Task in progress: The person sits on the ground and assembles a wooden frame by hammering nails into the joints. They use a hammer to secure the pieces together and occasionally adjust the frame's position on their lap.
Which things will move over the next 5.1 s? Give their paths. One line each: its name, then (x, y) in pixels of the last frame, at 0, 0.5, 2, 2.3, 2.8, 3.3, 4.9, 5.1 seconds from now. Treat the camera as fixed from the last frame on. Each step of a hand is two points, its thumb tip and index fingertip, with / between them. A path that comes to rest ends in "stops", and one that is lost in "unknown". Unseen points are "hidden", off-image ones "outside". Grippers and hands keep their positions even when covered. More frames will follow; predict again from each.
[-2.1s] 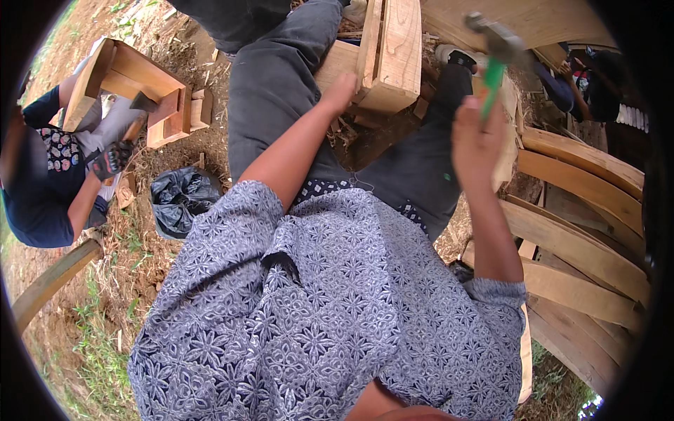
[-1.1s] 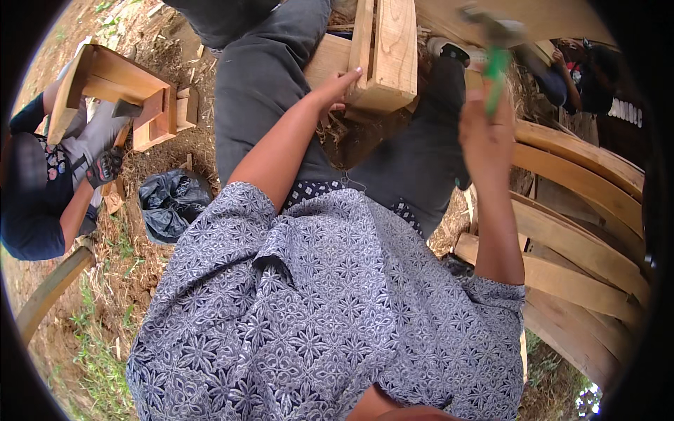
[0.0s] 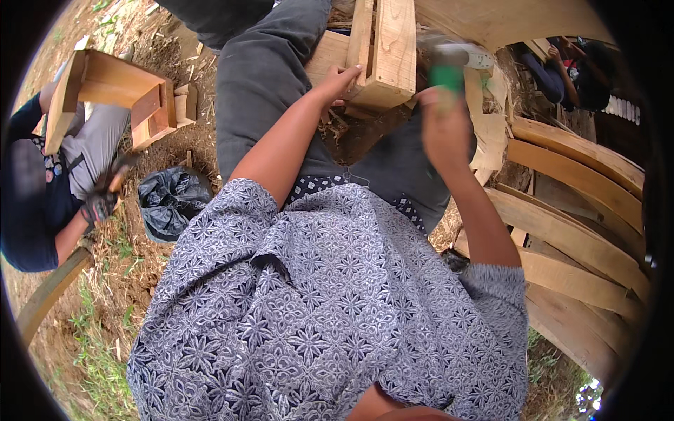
green-handled claw hammer: (447, 77) (445, 69) (461, 161) (464, 173) (427, 200) (433, 206) stops
rectangular wooden frame: (384, 51) (381, 53) (372, 20) (390, 55) (431, 127) (414, 128) (434, 108) (429, 104)
left hand: (362, 67)/(349, 75) (359, 68)/(346, 75) (334, 77)/(365, 66) (338, 112)/(378, 113) (368, 158)/(396, 171) (379, 167)/(390, 184) (350, 95)/(345, 81) (332, 82)/(348, 91)
right hand: (420, 109)/(415, 109) (421, 101)/(417, 102) (457, 165)/(438, 158) (464, 171)/(450, 161) (414, 197)/(417, 200) (441, 146)/(419, 157) (444, 121)/(438, 106) (432, 110)/(428, 99)

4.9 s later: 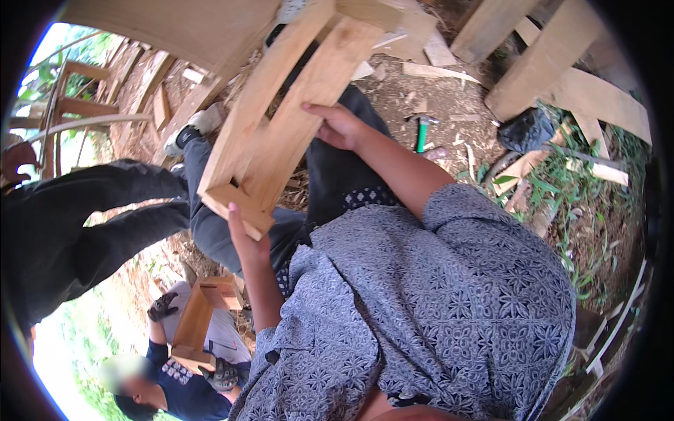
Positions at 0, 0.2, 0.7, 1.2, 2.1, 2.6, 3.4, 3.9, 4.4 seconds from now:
rectangular wooden frame: (284, 116) (283, 116) (251, 137) (251, 139) (227, 133) (232, 138) (231, 148) (234, 143) (231, 141)
left hand: (231, 206)/(236, 189) (222, 210)/(245, 189) (237, 221)/(279, 205) (287, 216)/(261, 198) (311, 203)/(291, 193) (316, 207)/(301, 195) (305, 216)/(297, 208) (306, 214)/(294, 204) (301, 211)/(293, 210)
right hand: (303, 106)/(296, 100) (291, 114)/(288, 107) (247, 114)/(259, 116) (231, 121)/(243, 112) (239, 125)/(245, 120) (235, 136)/(242, 120) (232, 140)/(240, 132) (228, 141)/(241, 121) (230, 142)/(242, 120)

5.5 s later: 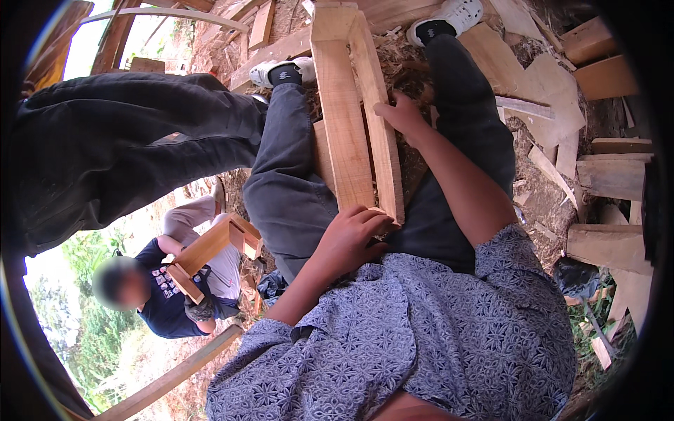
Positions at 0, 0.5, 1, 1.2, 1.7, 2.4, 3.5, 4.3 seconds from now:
rectangular wooden frame: (356, 121) (356, 121) (369, 125) (370, 124) (374, 126) (359, 123) (350, 120) (352, 120)
left hand: (386, 244)/(391, 219) (401, 228)/(402, 209) (418, 223)/(410, 209) (416, 221)/(412, 206) (369, 165)/(335, 134) (359, 168)/(358, 149) (367, 165)/(345, 145) (178, 80)/(155, 74)
right hand: (374, 107)/(378, 101) (383, 110)/(385, 106) (392, 115)/(395, 99) (394, 115)/(399, 100) (390, 116)/(396, 105) (401, 161)/(397, 153) (412, 163)/(409, 165) (412, 158)/(408, 161)

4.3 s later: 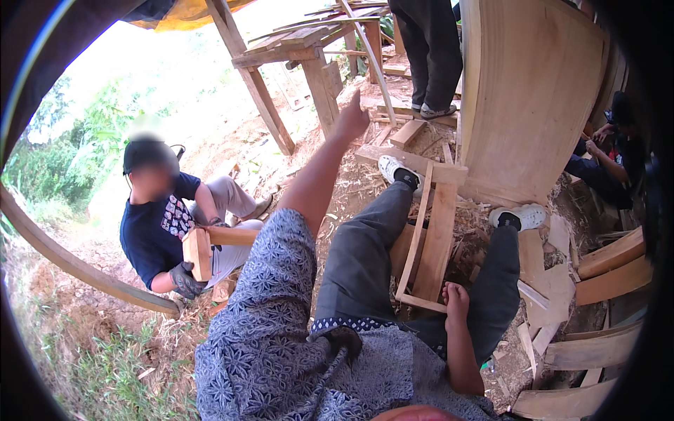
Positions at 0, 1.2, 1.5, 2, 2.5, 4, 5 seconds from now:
rectangular wooden frame: (432, 237) (431, 234) (432, 236) (434, 236) (432, 237) (435, 236) (435, 252)
long curved pale wood strip: hidden hidden hidden hidden hidden (368, 26) (460, 227)
left hand: (366, 114)/(355, 93) (353, 64)/(349, 38) (355, 70)/(352, 45) (353, 75)/(350, 48) (386, 235)/(388, 228) (342, 73)/(329, 63) (437, 325)/(445, 314)
right hand: (451, 284)/(445, 285) (442, 284)/(437, 286) (441, 284)/(436, 285) (444, 284)/(439, 286) (445, 285)/(439, 286) (449, 282)/(445, 282) (446, 233)/(452, 223)

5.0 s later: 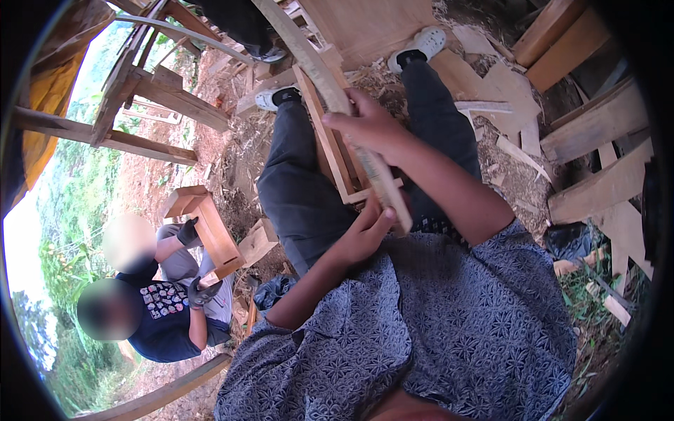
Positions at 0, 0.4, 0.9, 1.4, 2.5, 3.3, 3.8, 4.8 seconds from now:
rectangular wooden frame: (332, 142) (336, 127) (328, 127) (322, 123) (316, 126) (317, 126) (313, 126) (311, 122)
long curved pale wood strip: (335, 100) (398, 106) (398, 103) (387, 111) (381, 124) (397, 120) (391, 110) (388, 105)
left hand: (392, 209)/(398, 189) (396, 197)/(384, 163) (374, 191)/(367, 178) (374, 190)/(367, 178) (376, 176)/(367, 163) (389, 157)/(380, 147) (394, 152)/(387, 147) (391, 154)/(385, 141)
right hand: (322, 118)/(330, 101) (411, 130)/(410, 120) (418, 130)/(420, 106) (407, 137)/(407, 116) (394, 147)/(396, 129) (410, 133)/(410, 119) (413, 130)/(409, 109) (408, 124)/(406, 106)

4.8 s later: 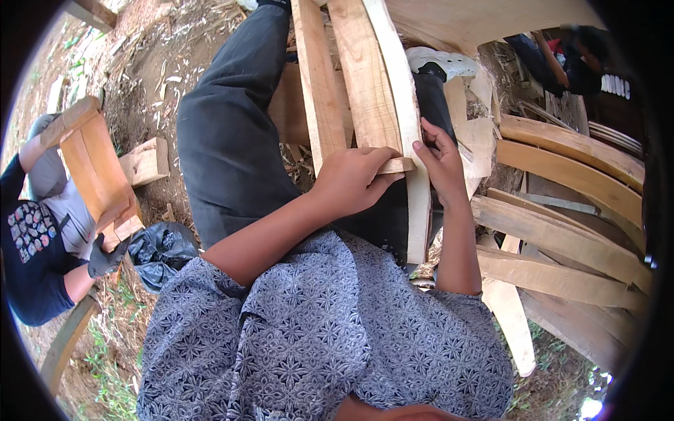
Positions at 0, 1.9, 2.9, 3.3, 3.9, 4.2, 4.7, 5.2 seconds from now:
rectangular wooden frame: (348, 84) (350, 94) (341, 99) (338, 91) (341, 75) (343, 75) (347, 86) (344, 87)
long curved pale wood strip: (406, 105) (392, 104) (376, 111) (370, 105) (366, 84) (365, 73) (362, 84) (360, 82)
left hand: (396, 178)/(396, 157) (375, 183)/(376, 162) (356, 194)/(353, 173) (349, 194)/(346, 176) (345, 190)/(342, 172) (338, 185)/(335, 167) (339, 182)/(332, 165) (339, 186)/(336, 170)
right hand: (416, 143)/(421, 120) (397, 99)/(400, 85) (380, 119)/(380, 103) (374, 122)/(377, 106) (364, 117)/(373, 98) (360, 98)/(369, 81) (362, 78)/(372, 63) (362, 69)/(375, 56)

